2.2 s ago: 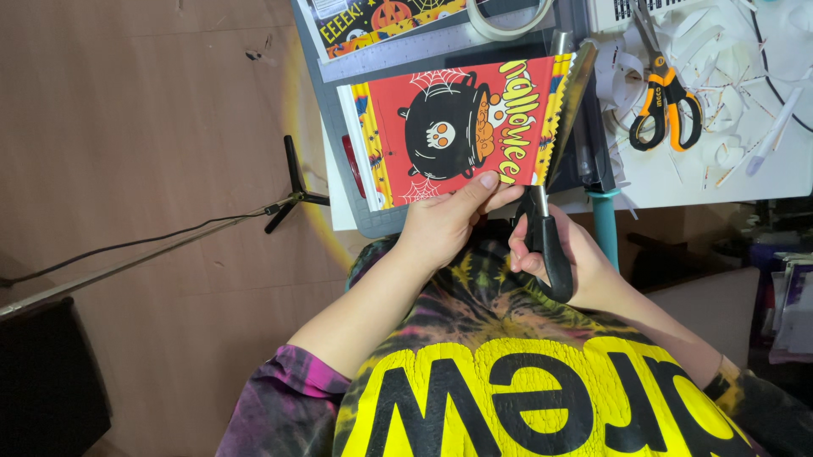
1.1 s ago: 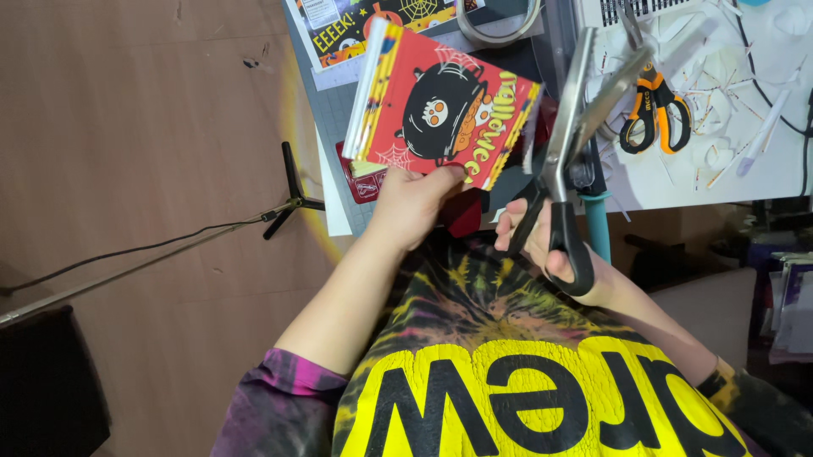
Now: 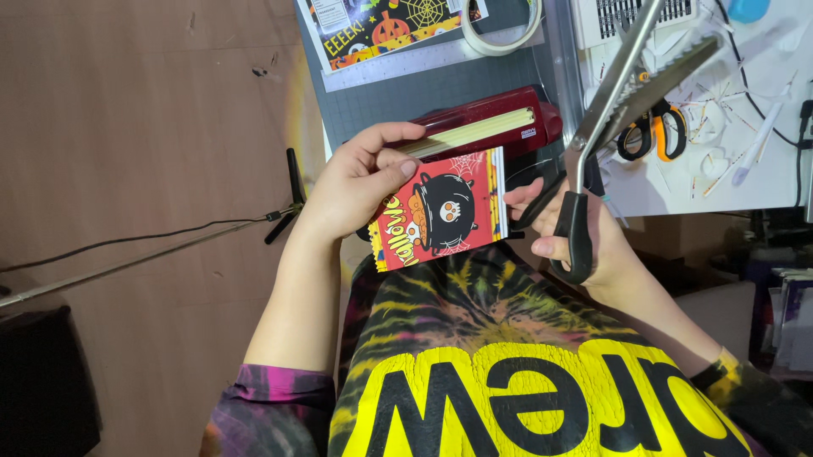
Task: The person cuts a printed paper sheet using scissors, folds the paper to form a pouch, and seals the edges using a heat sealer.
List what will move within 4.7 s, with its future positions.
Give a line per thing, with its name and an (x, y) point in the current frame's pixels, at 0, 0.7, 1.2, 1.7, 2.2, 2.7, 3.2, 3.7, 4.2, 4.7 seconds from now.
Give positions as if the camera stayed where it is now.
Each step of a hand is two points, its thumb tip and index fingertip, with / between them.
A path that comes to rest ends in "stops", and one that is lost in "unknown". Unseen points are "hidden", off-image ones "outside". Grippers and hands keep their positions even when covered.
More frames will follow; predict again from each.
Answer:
red Halloween cauldron paper pouch: (438, 208) (461, 172) (459, 162) (387, 101) (398, 108) (406, 110) (419, 115) (424, 113) stops
black-handled pinking shears: (581, 155) (600, 138) (623, 130) (513, 175) (508, 190) (508, 188) (513, 191) (516, 193) stops
left hand: (410, 171)/(417, 135) (424, 219)/(452, 177) (493, 207)/(495, 206) (459, 126)/(469, 165) (468, 141)/(471, 152) (486, 137)/(481, 158) (492, 144)/(486, 160) (497, 146)/(490, 160) (501, 150)/(494, 159) (500, 151)/(493, 154)
right hand: (526, 249)/(527, 188) (525, 242)/(537, 174) (607, 245)/(553, 158) (543, 269)/(485, 231) (534, 308)/(487, 232) (534, 308)/(490, 230) (536, 315)/(489, 227) (525, 285)/(496, 236) (516, 287)/(498, 245) (503, 280)/(501, 247)

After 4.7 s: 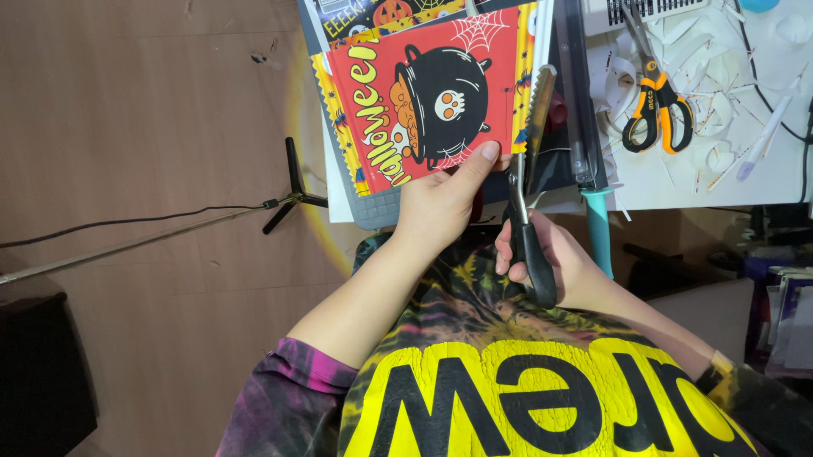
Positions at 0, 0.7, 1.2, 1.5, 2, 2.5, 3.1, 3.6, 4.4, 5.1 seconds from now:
red Halloween cauldron paper pouch: (428, 100) (433, 103) (454, 103) (467, 116) (472, 128) (477, 128) (484, 129) (504, 125) (427, 145) (421, 143)
black-handled pinking shears: (521, 182) (522, 181) (525, 190) (541, 184) (545, 182) (550, 186) (556, 186) (572, 185) (648, 90) (627, 87)
left hand: (502, 141)/(494, 145) (505, 149)/(497, 143) (512, 148)/(508, 148) (501, 156)/(506, 178) (498, 161)/(502, 194) (512, 176)/(514, 201) (522, 177)/(522, 190) (544, 174)/(541, 175) (443, 198)/(441, 178) (440, 201)/(441, 176)
right hand: (503, 275)/(501, 241) (494, 270)/(504, 247) (505, 289)/(498, 235) (535, 260)/(501, 222) (529, 262)/(507, 230) (524, 263)/(513, 230) (527, 259)/(521, 230) (530, 245)/(531, 229) (616, 144)/(646, 158) (606, 144)/(628, 131)

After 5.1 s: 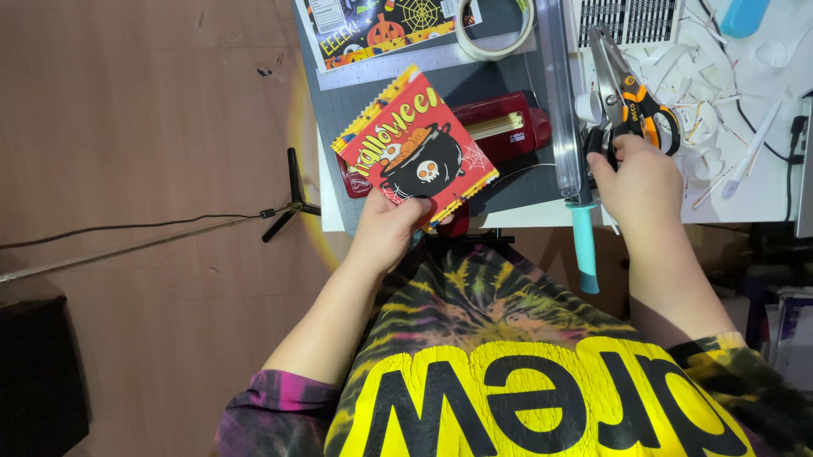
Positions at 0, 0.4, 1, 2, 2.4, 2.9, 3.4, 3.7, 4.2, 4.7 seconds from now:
red Halloween cauldron paper pouch: (414, 149) (446, 175) (446, 188) (458, 219) (465, 222) (483, 224) (480, 229) (482, 231) (486, 230) (464, 227)
left hand: (430, 205)/(432, 181) (442, 222)/(443, 190) (390, 166)/(456, 170) (420, 212)/(481, 195) (437, 231)/(492, 180) (474, 281)/(498, 183) (473, 286)/(494, 194) (473, 287)/(499, 188) (480, 282)/(504, 186) (456, 286)/(489, 191)
right hand: (595, 156)/(618, 144) (528, 179)/(525, 145) (491, 211)/(497, 154) (494, 186)/(494, 159) (510, 180)/(508, 168) (541, 208)/(551, 212) (528, 232)/(526, 223) (535, 221)/(537, 205) (537, 212)/(542, 207) (515, 254)/(512, 235)

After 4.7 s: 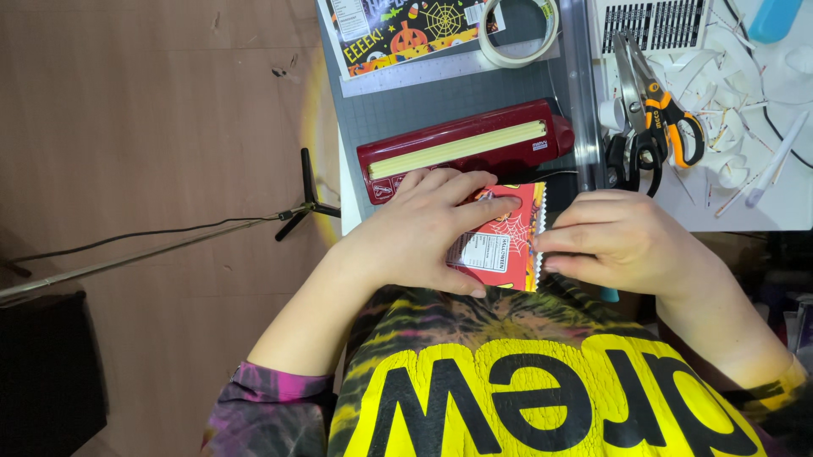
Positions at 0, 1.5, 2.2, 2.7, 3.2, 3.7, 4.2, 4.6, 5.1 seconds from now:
red Halloween cauldron paper pouch: (489, 237) (474, 222) (459, 177) (461, 167) (411, 153) (436, 163) (451, 167) (448, 179) (449, 190)
left hand: (481, 296)/(515, 202) (460, 278)/(503, 173) (465, 171)/(491, 142) (478, 230)/(349, 163) (362, 160)/(422, 104) (412, 171)/(458, 122) (421, 163)/(478, 124) (412, 172)/(466, 125) (340, 186)/(415, 92)
right hand: (541, 265)/(538, 247) (522, 257)/(515, 232) (500, 218)/(490, 211) (527, 190)/(530, 186) (450, 236)/(447, 216) (441, 238)/(455, 220) (429, 274)/(434, 229) (434, 270)/(439, 225) (452, 277)/(457, 221)

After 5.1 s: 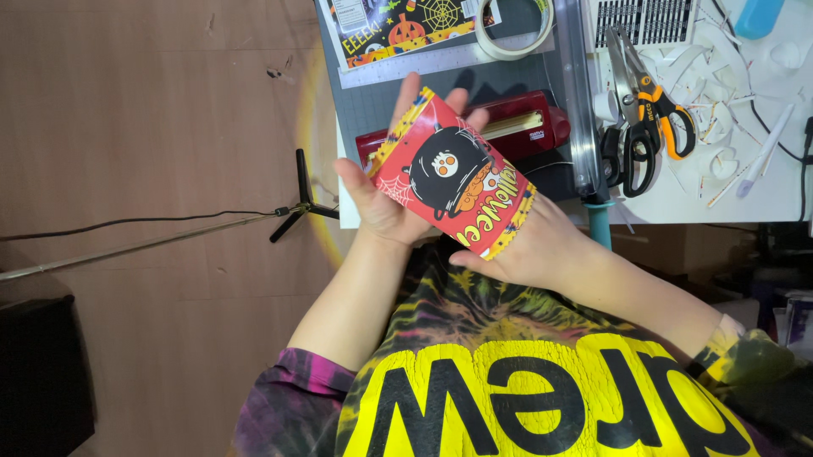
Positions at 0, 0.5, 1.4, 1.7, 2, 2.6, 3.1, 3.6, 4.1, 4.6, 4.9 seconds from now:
red Halloween cauldron paper pouch: (448, 174) (478, 208) (482, 230) (482, 231) (482, 235) (485, 229) (494, 237) (504, 272) (492, 229) (476, 183) (475, 176)
left hand: (342, 167)/(414, 78) (361, 148)/(407, 106) (458, 230)/(521, 221) (452, 235)/(518, 223) (487, 257)/(522, 186) (491, 266)/(498, 169) (463, 244)/(525, 216) (460, 346)/(525, 230) (478, 271)/(481, 166) (462, 167)/(461, 140) (470, 245)/(482, 166)
right hand: (452, 263)/(457, 206) (539, 239)/(532, 218) (525, 200)/(514, 188) (518, 210)/(504, 188) (519, 238)/(489, 225) (521, 232)/(523, 232) (521, 188)/(507, 169) (552, 272)/(548, 280) (563, 236)/(559, 231) (530, 223)/(500, 179) (598, 204)/(561, 147)

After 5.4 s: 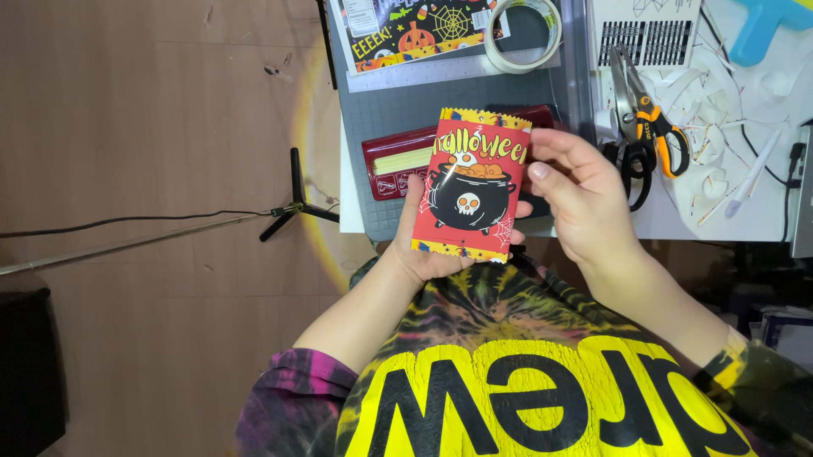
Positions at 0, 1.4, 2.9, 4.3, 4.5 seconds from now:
red Halloween cauldron paper pouch: (470, 185) hidden (473, 208) (515, 140) (516, 128)
left hand: (406, 172)/(506, 187) (468, 199)/(471, 184) (417, 193)/(529, 191) (510, 214)/(493, 100) (514, 166)/(486, 94)
right hand: (529, 167)/(535, 133) (507, 239)/(498, 216) (569, 166)/(560, 139) (586, 194)/(591, 172) (590, 179)/(589, 155)

